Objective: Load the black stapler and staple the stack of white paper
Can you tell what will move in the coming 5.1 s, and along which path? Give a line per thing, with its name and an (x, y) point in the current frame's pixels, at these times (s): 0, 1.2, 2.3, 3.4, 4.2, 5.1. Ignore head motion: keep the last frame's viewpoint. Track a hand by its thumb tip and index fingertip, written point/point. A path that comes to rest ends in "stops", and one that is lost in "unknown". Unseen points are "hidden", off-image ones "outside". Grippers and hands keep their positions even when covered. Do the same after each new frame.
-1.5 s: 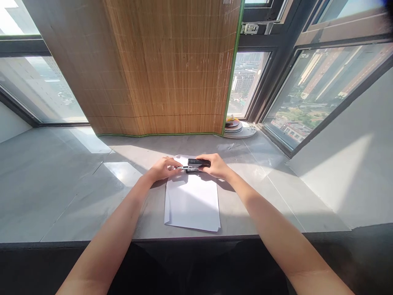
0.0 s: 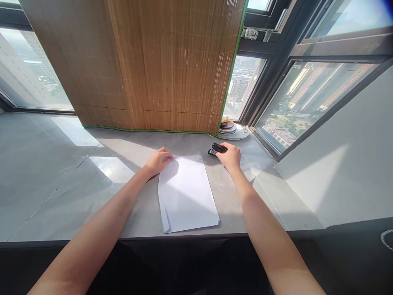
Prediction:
black stapler with orange end: (218, 150) (206, 158) (203, 157) (201, 157) (200, 157) (207, 150)
right hand: (219, 153)/(218, 148) (205, 150)/(205, 157) (202, 150)/(202, 157) (200, 152)/(199, 158) (200, 151)/(198, 154) (203, 152)/(205, 149)

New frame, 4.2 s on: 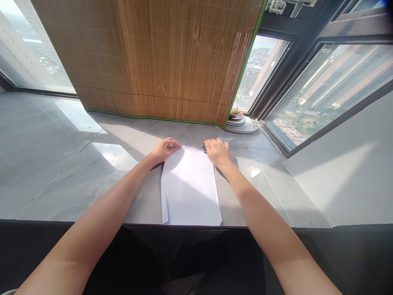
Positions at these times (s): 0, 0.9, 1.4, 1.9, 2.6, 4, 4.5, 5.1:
black stapler with orange end: (206, 147) (213, 140) (185, 157) (191, 160) (188, 158) (236, 162) stops
stack of white paper: (190, 184) (191, 185) (190, 184) (190, 184) (192, 183) (239, 184) stops
left hand: (180, 148)/(181, 149) (179, 151)/(181, 151) (170, 137)/(174, 139) (165, 131)/(165, 141) (164, 134)/(164, 142) stops
right hand: (206, 141)/(203, 145) (210, 142)/(212, 140) (185, 161)/(188, 163) (217, 143)/(217, 149) (187, 166)/(183, 157) (253, 144)/(255, 155) (252, 144)/(255, 155) (234, 147)/(228, 141)

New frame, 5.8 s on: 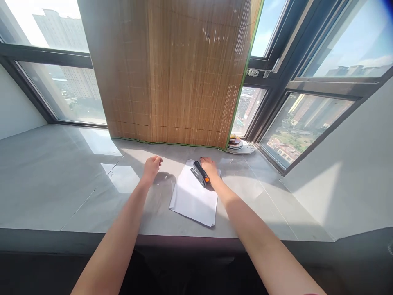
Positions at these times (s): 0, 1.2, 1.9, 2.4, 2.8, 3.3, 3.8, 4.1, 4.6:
black stapler with orange end: (200, 174) (153, 176) (152, 175) (152, 175) (152, 175) (152, 175) (152, 175) (158, 177) (185, 178)
stack of white paper: (196, 193) (148, 198) (148, 195) (148, 195) (148, 195) (148, 195) (151, 195) (158, 199) (190, 206)
left hand: (160, 158)/(161, 163) (123, 177)/(120, 173) (122, 178)/(119, 173) (117, 179)/(118, 176) (116, 179)/(118, 179) (113, 189)/(121, 185) (161, 192)/(149, 180) (168, 194)/(156, 182) (196, 196)/(182, 184)
right hand: (201, 163)/(199, 162) (167, 169)/(163, 167) (247, 182)/(247, 186) (254, 180)/(254, 184) (252, 179)/(260, 186) (251, 180)/(260, 186) stops

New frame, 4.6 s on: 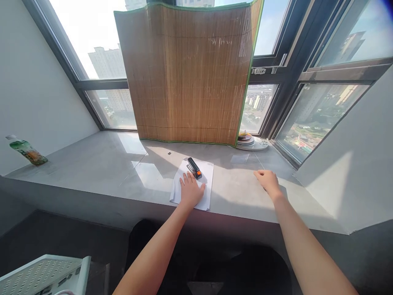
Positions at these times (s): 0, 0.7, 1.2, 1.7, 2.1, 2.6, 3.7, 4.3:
black stapler with orange end: (194, 168) (213, 169) (213, 170) (213, 170) (214, 169) (213, 170) (205, 169) (205, 168)
stack of white paper: (193, 184) (215, 185) (206, 186) stops
left hand: (203, 183)/(192, 173) (225, 186)/(211, 176) (186, 170)/(186, 165) (186, 170)/(187, 166) (195, 179)/(199, 174) (195, 179)/(198, 175) (190, 175)/(191, 173) (189, 175)/(190, 171)
right hand: (256, 174)/(263, 179) (257, 173)/(262, 179) (256, 173)/(262, 178) (221, 173)/(222, 168) (214, 179)/(212, 166) (220, 172)/(215, 165) (219, 169)/(217, 169) (219, 171)/(215, 170)

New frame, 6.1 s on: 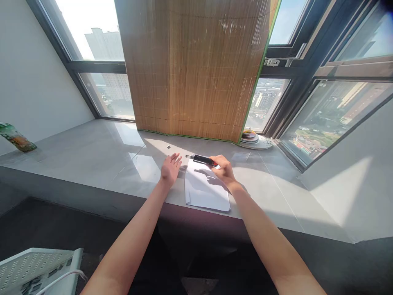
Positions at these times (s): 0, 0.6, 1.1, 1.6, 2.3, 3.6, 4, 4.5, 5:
black stapler with orange end: (204, 161) (191, 167) (207, 163) (206, 164) (201, 163) (206, 165) (206, 165) (204, 165) (206, 161)
short strip of staples: (169, 147) (169, 147) (169, 147) (169, 147) (169, 147) (169, 147) (169, 147) (173, 151) (189, 151)
left hand: (169, 155)/(178, 154) (172, 158)/(182, 158) (183, 160)/(189, 159) (196, 170)/(192, 175) (193, 167)/(188, 175) (186, 160)/(181, 171) (167, 150)/(167, 149) (171, 152)/(173, 153) (189, 150)/(192, 152)
right hand: (210, 165)/(207, 162) (199, 171)/(192, 170) (211, 165)/(212, 161) (207, 164)/(210, 158) (201, 169)/(198, 170) (239, 157)/(238, 156) (244, 151)/(241, 151) (203, 166)/(200, 155) (207, 162)/(203, 154)

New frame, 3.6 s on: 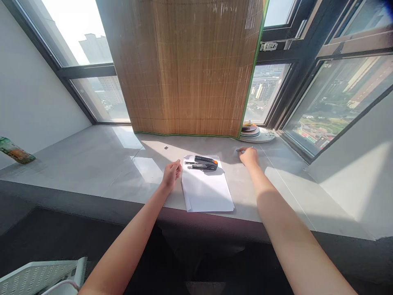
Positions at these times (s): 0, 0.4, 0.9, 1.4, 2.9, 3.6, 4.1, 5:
short strip of staples: (166, 147) (166, 147) (169, 151) (185, 150) (191, 160) (190, 162) (189, 162) hidden
left hand: (182, 160)/(177, 172) (163, 150)/(163, 149) (167, 153)/(170, 153) (185, 149)/(189, 151) (192, 160)/(192, 160) (192, 164)/(193, 163) (193, 164)/(193, 163) (189, 165)/(190, 163)
right hand: (239, 152)/(238, 151) (243, 146)/(240, 146) (201, 165)/(197, 154) (205, 160)/(199, 152) (206, 165)/(198, 157) stops

